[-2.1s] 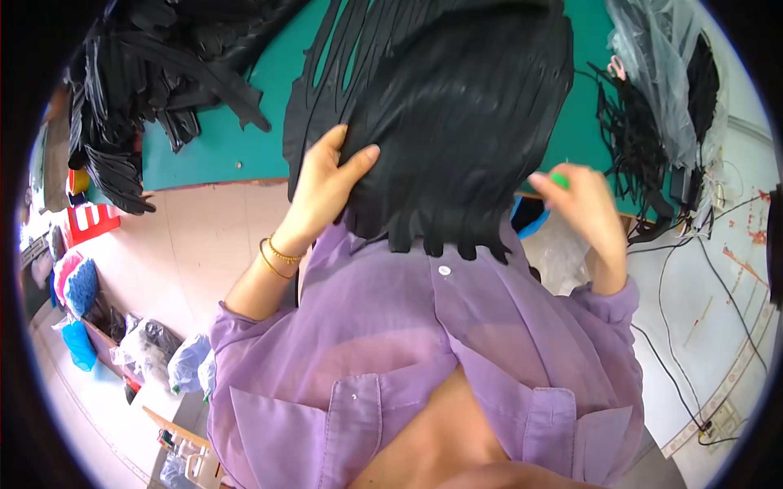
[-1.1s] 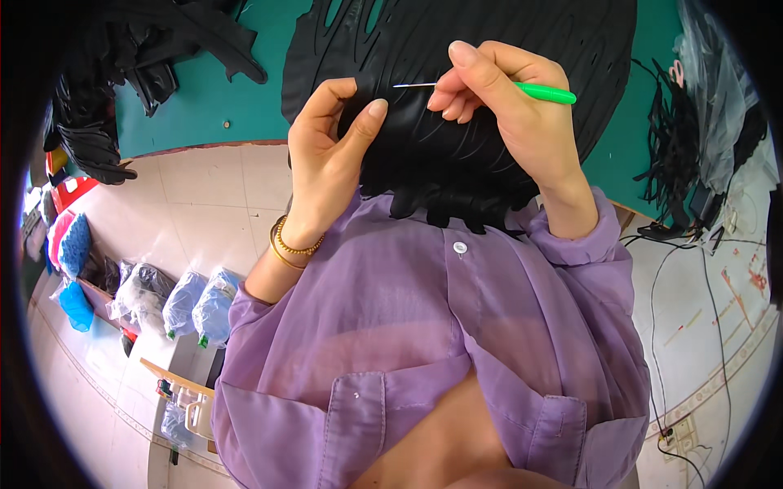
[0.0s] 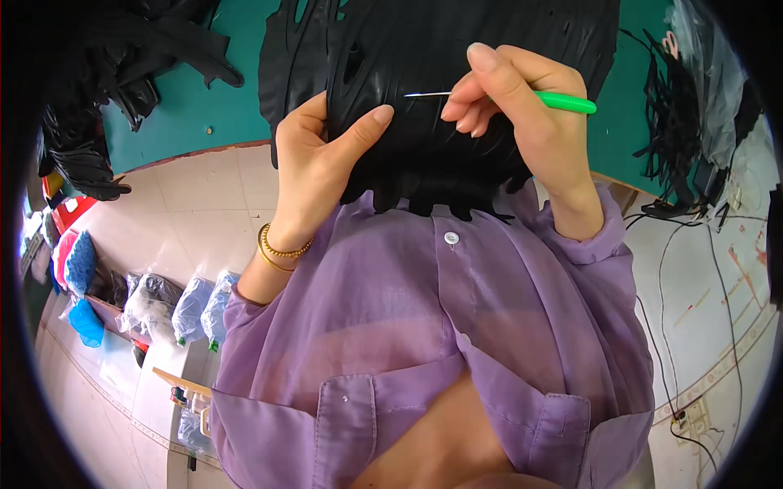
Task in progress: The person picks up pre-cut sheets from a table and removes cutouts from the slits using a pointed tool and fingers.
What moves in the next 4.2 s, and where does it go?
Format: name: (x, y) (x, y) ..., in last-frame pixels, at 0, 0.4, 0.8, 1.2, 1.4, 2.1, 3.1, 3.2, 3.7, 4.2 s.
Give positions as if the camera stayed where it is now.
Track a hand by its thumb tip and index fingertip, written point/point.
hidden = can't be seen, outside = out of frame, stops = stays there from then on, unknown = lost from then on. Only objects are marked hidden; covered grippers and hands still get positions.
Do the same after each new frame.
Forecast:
black pre-cut rubber sheet: (447, 79) (449, 74) (458, 92) (456, 93) (453, 94) (463, 98) (467, 101) (463, 102) (469, 114) (466, 110)
green-handled pointed tool: (514, 99) (492, 131) (500, 89) (526, 125) (520, 126) (524, 117) (552, 131) (546, 126) (565, 167) (530, 175)
left hand: (387, 112)/(384, 107) (395, 119)/(388, 109) (421, 117)/(411, 104) (413, 125)/(401, 122) (410, 127)/(394, 127) (441, 135)/(430, 119) (430, 139)/(426, 127) (438, 143)/(438, 124) (452, 155)/(446, 132) (457, 155)/(450, 137)
right hand: (478, 51)/(459, 100) (447, 82)/(441, 90) (452, 61)/(446, 57) (506, 77)/(475, 121) (502, 82)/(469, 121) (478, 87)/(474, 92) (496, 97)/(509, 102) (498, 95)/(505, 94) (551, 124)/(520, 157) (490, 134)/(498, 146)

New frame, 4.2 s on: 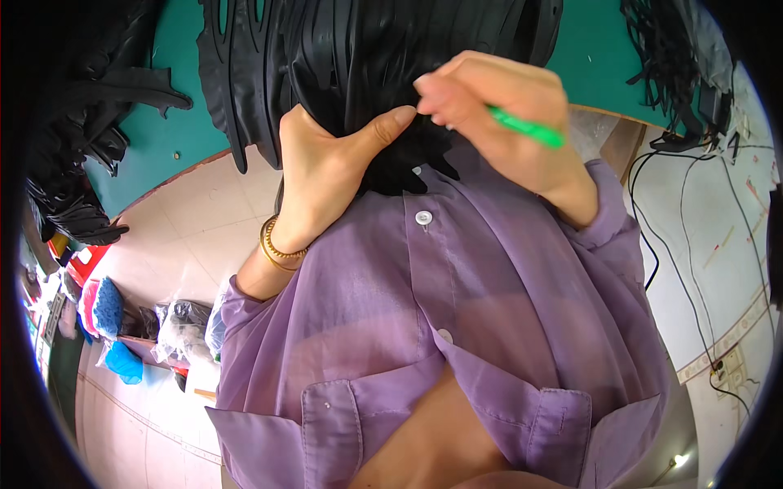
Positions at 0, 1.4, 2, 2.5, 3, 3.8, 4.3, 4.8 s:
black pre-cut rubber sheet: (410, 64) (429, 70) (436, 54) (434, 28) (444, 47) (429, 39) (415, 49) (421, 31)
green-handled pointed tool: (495, 116) (542, 116) (630, 145) hidden (655, 93) (647, 47) (640, 20) (665, 4)
left hand: (412, 114)/(402, 97) (420, 118)/(422, 100) (419, 116)/(431, 91) (404, 115)/(419, 78) (405, 121)/(412, 76) (371, 88)/(403, 71) (352, 87)/(395, 55) (374, 100)/(385, 74)
right hand: (432, 80)/(452, 92) (513, 73)/(493, 115) (604, 84)/(528, 68) unknown

